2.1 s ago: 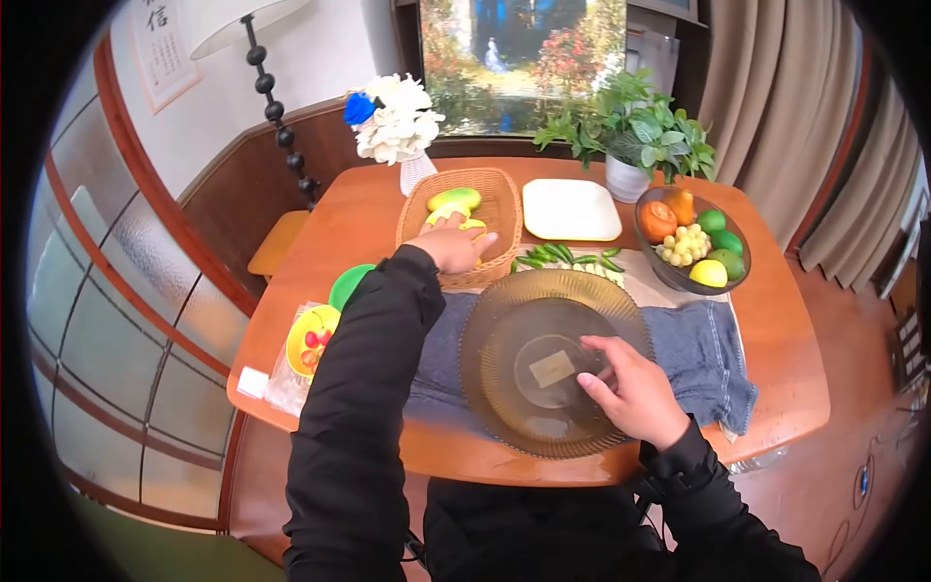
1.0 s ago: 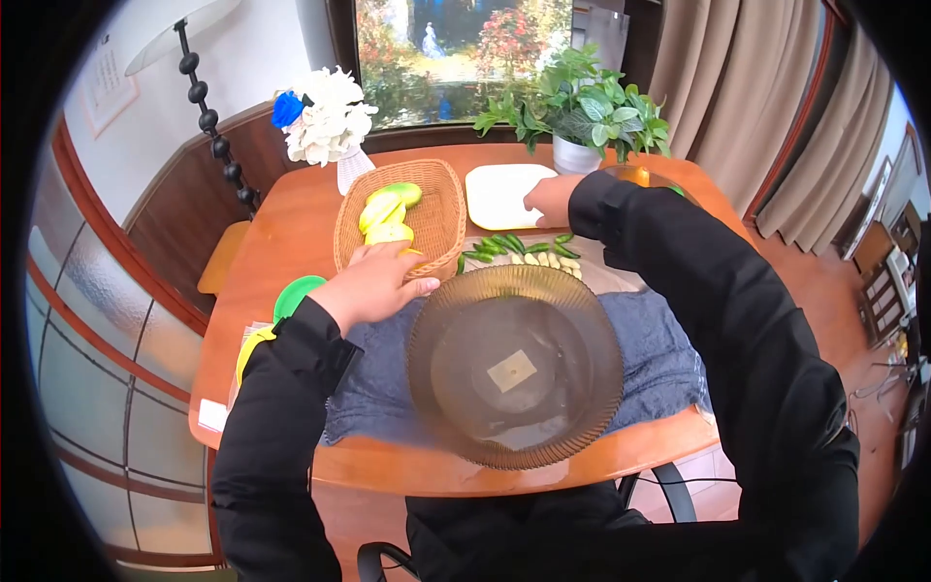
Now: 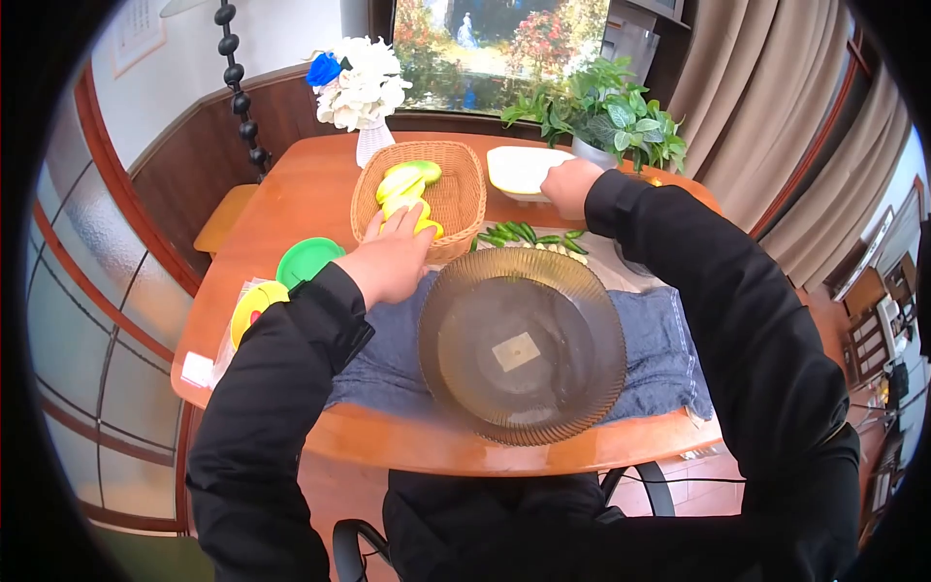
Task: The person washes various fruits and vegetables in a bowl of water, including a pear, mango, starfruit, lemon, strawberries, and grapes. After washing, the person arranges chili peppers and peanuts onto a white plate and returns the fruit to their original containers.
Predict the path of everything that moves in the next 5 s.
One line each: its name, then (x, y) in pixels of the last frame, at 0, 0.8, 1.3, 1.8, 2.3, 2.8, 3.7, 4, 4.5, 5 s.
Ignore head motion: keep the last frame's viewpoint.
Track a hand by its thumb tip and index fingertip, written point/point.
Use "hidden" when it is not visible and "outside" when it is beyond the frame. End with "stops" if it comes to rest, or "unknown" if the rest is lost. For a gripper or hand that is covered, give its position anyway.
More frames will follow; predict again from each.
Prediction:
white square plate with yellow rim: (529, 172) (673, 262) (672, 355) stops
left hand: (420, 268)/(430, 230) (499, 395)/(498, 344) (488, 366)/(492, 359) (495, 370)/(501, 360) stops
right hand: (564, 199)/(565, 195) (726, 326)/(725, 319) (697, 412)/(694, 404) (590, 263)/(600, 253) (471, 259)/(463, 239) (475, 249)/(469, 241) (473, 250)/(467, 251) (500, 249)/(486, 238) (513, 230)/(498, 221) (536, 306)/(522, 301)

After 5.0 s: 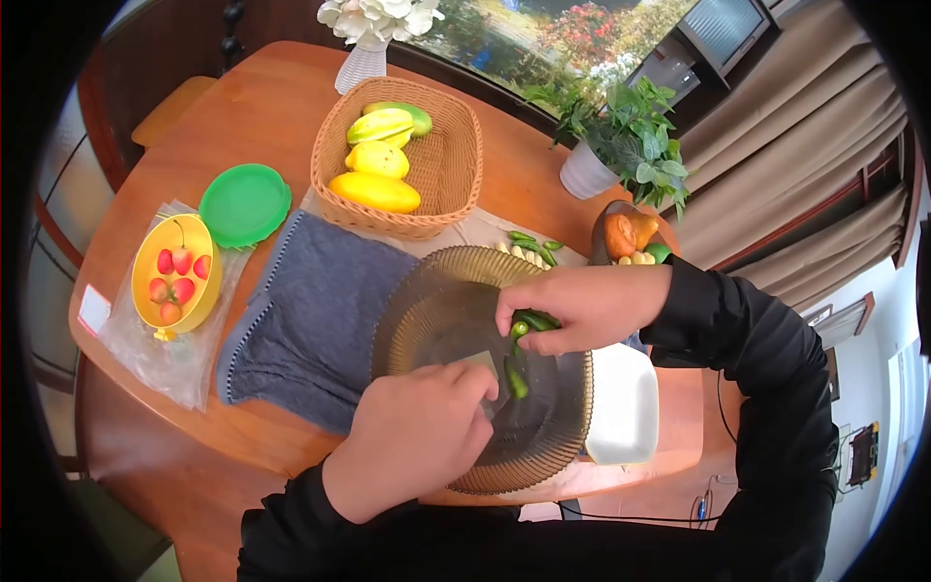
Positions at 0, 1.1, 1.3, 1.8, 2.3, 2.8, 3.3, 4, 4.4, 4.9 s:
green chili pepper: (515, 378) (540, 364) stops
green chili pepper: (535, 320) (530, 384) stops
green chili pepper: hidden hidden hidden hidden hidden (539, 212) (498, 345) (518, 318) stops
peanut in shell: hidden hidden hidden hidden hidden (524, 208) (470, 352) (500, 303) stops
right hand: (527, 341)/(509, 328) (522, 251)/(508, 232) (505, 249)/(499, 230) (501, 267)/(477, 246) (496, 262)/(489, 253) (514, 232)/(506, 227) (502, 329)/(490, 320) (502, 279)/(464, 259) (495, 285)/(461, 264) (504, 268)/(489, 259)

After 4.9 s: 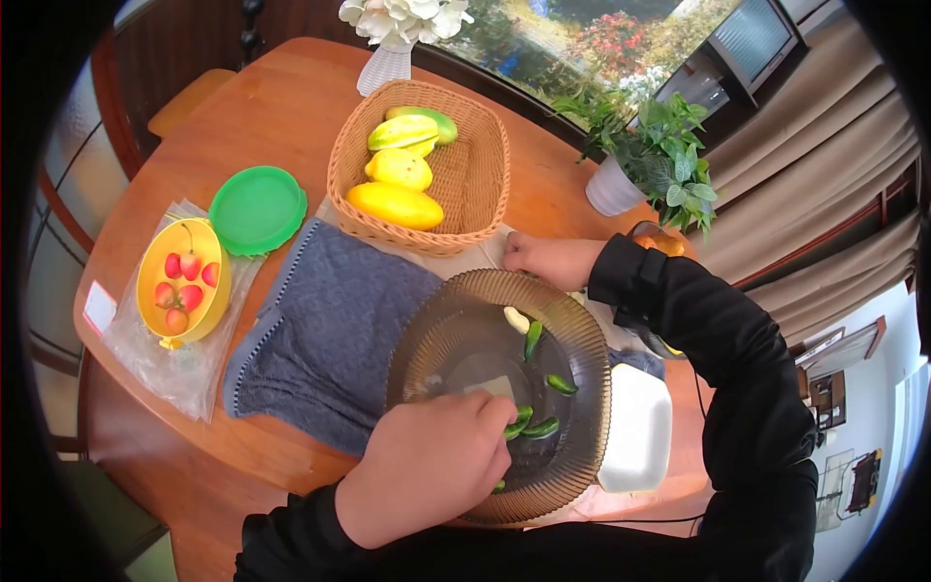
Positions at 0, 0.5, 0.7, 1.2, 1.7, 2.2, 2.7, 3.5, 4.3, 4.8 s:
green chili pepper: hidden hidden hidden hidden hidden (542, 291) (494, 331) stops
peanut in shell: hidden (552, 341) (530, 419) (481, 414) (430, 406) stops
right hand: (526, 287)/(511, 277) (531, 324)/(515, 313) (531, 318)/(515, 309) (548, 301)/(517, 277) (540, 294)/(525, 278) (547, 322)/(531, 302) (560, 282)/(561, 247) (565, 304)/(558, 286) (546, 337)/(526, 321) (548, 295)/(525, 275)

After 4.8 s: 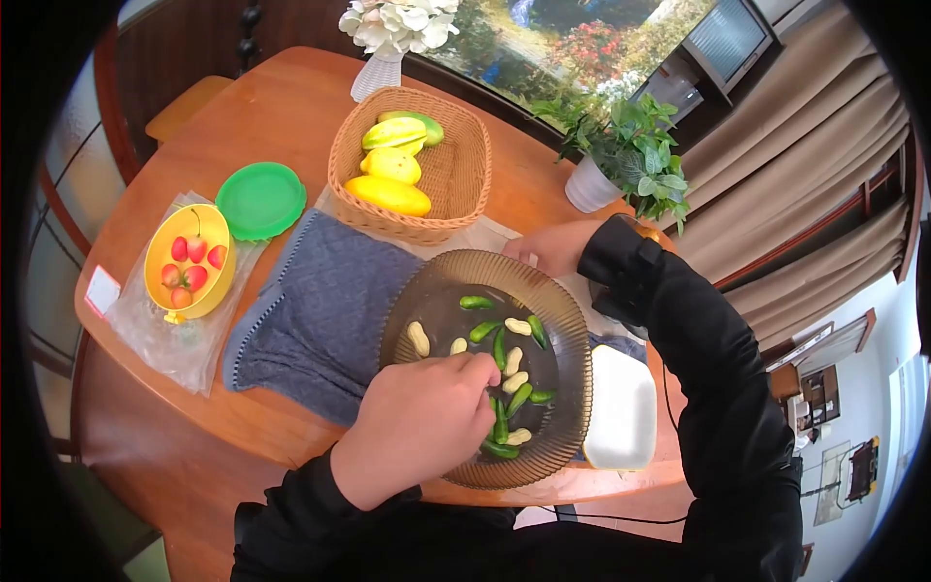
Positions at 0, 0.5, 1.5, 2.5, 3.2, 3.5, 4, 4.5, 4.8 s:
left hand: (483, 399)/(485, 383) (484, 400)/(487, 384) (480, 402)/(484, 383) (482, 399)/(484, 384) (483, 402)/(491, 385) (477, 397)/(485, 385) (468, 387)/(477, 380) (467, 384)/(476, 378) (466, 387)/(470, 368)
right hand: (529, 280)/(507, 263) (518, 311)/(495, 281) (524, 286)/(510, 278) (533, 306)/(520, 289) (551, 277)/(545, 261) (582, 290)/(566, 274) (541, 316)/(532, 300) (586, 337)/(584, 322) (525, 441)/(531, 401)

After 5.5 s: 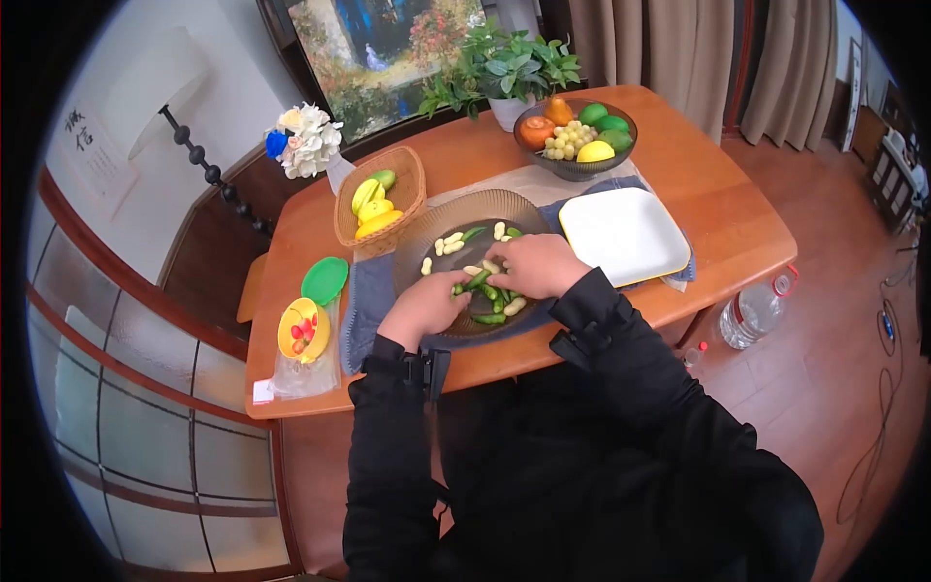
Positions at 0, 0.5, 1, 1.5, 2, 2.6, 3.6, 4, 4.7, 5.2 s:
left hand: (472, 299)/(472, 282) (468, 285)/(467, 278) (468, 284)/(467, 286) (468, 286)/(464, 290) (464, 285)/(461, 292) (459, 276)/(456, 285) (466, 289)/(460, 281) (463, 288)/(460, 287) (467, 299)/(467, 291) (465, 297)/(465, 282)
right hand: (492, 281)/(496, 261) (494, 276)/(491, 261) (493, 273)/(492, 264) (501, 277)/(496, 269) (490, 277)/(489, 268) (483, 274)/(487, 266) (488, 284)/(482, 276) (488, 281)/(477, 272) (499, 290)/(499, 287) (495, 283)/(511, 285)

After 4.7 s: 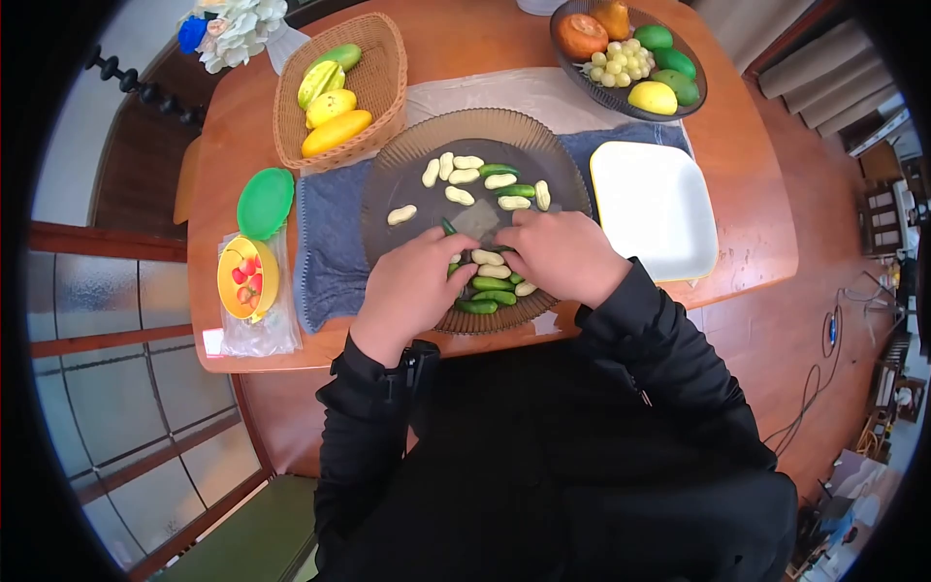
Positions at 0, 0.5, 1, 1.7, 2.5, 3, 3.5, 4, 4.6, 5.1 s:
green chili pepper: hidden hidden hidden hidden (592, 158) (617, 181) (621, 182) (617, 180) (626, 179) hidden
left hand: (472, 268)/(470, 251) (471, 266)/(470, 240) (455, 247)/(467, 222) (464, 243)/(471, 232) (475, 248)/(478, 227) (467, 251)/(472, 228) (470, 253)/(475, 226) (470, 254)/(475, 227) (474, 254)/(478, 226) (473, 251)/(470, 228)
right hand: (512, 254)/(509, 245) (508, 245)/(525, 247) (511, 252)/(517, 249) (525, 241)/(517, 232) (594, 151)/(604, 140) (618, 169)/(623, 162) (622, 168)/(630, 164) (617, 177)/(623, 167) (626, 174)/(632, 165) (612, 158)/(613, 149)

